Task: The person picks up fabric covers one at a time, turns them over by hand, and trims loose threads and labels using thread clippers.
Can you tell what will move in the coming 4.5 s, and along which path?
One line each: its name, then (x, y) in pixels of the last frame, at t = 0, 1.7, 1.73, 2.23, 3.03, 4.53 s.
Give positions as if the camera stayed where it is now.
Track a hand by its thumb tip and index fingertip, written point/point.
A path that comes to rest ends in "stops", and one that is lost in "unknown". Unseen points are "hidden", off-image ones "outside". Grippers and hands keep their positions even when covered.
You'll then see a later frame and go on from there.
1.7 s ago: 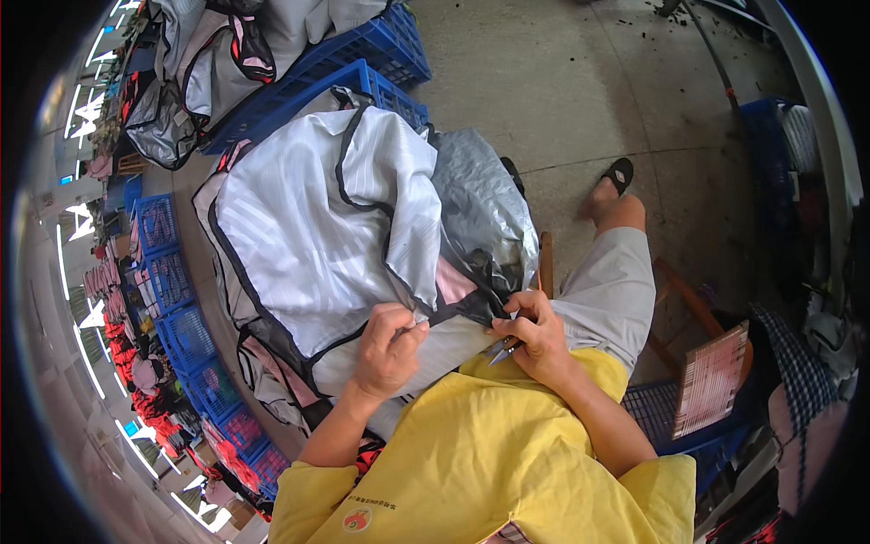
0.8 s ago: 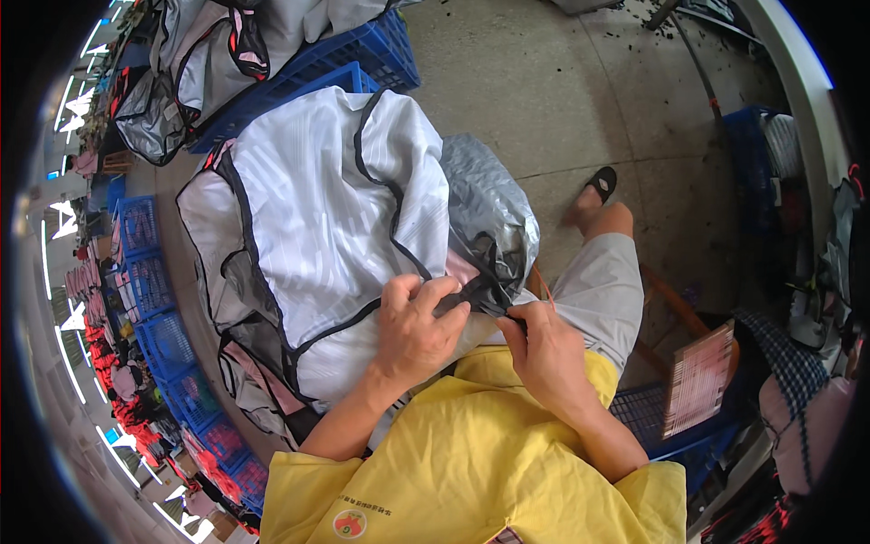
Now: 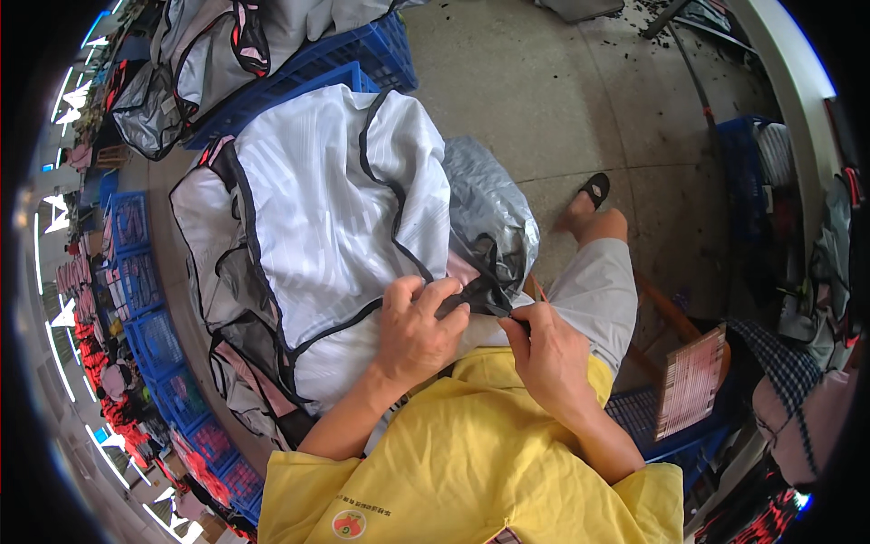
white and silver fabric cover with black trim: (370, 218) (360, 215) (361, 214) (311, 166) (334, 117) (387, 250)
small dark thread clippers: (511, 321) (552, 195) (550, 189) (533, 76) hidden (636, 202)
left hand: (458, 316)/(463, 310) (405, 315)/(412, 317) (403, 306)/(416, 312) (333, 266)/(338, 260) (285, 227)/(295, 225) (552, 254)/(571, 217)
right hand: (503, 325)/(520, 319) (532, 195)/(545, 225) (526, 186)/(542, 218) (504, 83)/(510, 113) unknown

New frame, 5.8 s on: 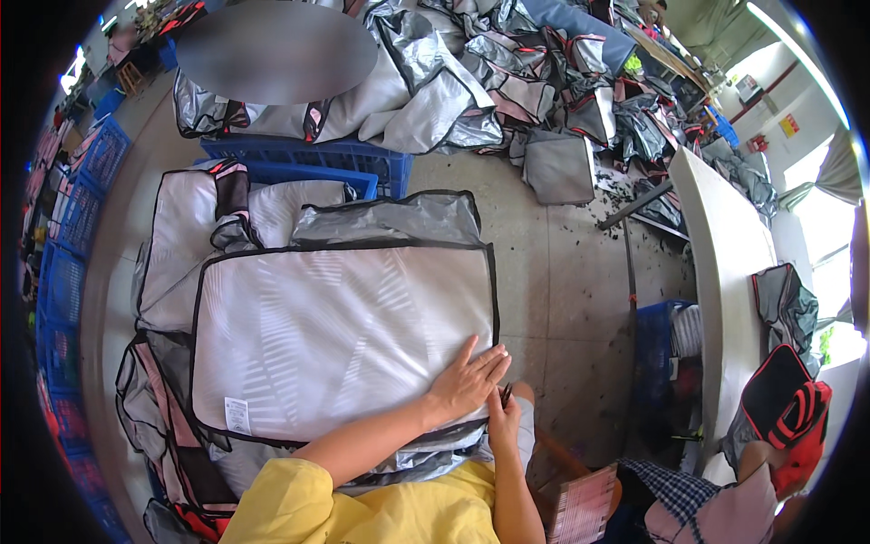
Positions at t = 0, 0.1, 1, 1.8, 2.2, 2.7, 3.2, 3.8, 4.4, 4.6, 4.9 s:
white and silver fabric cover with black trim: (347, 337) (348, 338) (337, 324) (361, 329) (346, 328) (409, 354) (353, 361) (399, 357) (402, 357) stops
small dark thread clippers: (506, 396) (506, 394) hidden hidden hidden hidden (321, 376) (327, 370) (321, 371) stops
left hand: (494, 385)/(506, 357) (494, 385)/(506, 357) (510, 376)/(519, 354) (218, 383)/(196, 367) (235, 415)/(226, 393) (299, 398)/(300, 386) (268, 411)/(291, 396) (307, 403)/(298, 402) (304, 399)/(290, 392) (299, 393)/(292, 395) (302, 396)/(287, 385)
right hand: (492, 389)/(486, 389) (493, 389)/(487, 388) (543, 324)/(539, 333) (509, 304)/(517, 306) (574, 305)/(574, 312) (592, 346)/(607, 344) (311, 414)/(301, 375) (305, 385)/(306, 374) (298, 385)/(303, 375) (300, 387)/(296, 374) (298, 382)/(304, 373)

